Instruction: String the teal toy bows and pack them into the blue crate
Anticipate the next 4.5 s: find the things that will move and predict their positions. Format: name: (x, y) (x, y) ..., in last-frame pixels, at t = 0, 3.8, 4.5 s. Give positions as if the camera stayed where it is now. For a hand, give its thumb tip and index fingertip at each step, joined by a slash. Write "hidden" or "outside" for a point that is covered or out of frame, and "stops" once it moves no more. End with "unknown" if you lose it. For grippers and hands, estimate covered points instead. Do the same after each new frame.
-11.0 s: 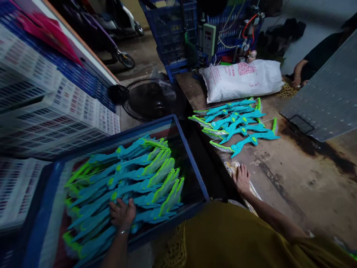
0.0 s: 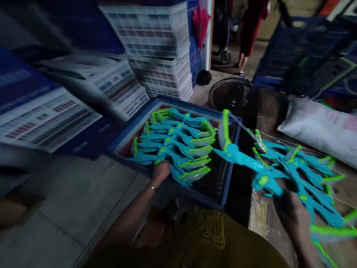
teal and green toy bow: (267, 181) (168, 164) (165, 165)
left hand: (168, 165)/(168, 167) (168, 170)/(167, 161) (162, 166)/(159, 161)
right hand: (277, 196)/(281, 195) (288, 205)/(284, 198) (246, 188)/(249, 180)

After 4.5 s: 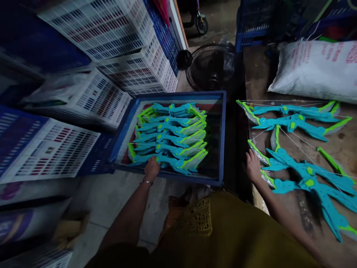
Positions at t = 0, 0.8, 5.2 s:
right hand: (245, 160)/(247, 151) (249, 154)/(247, 148) (252, 131)/(255, 127)

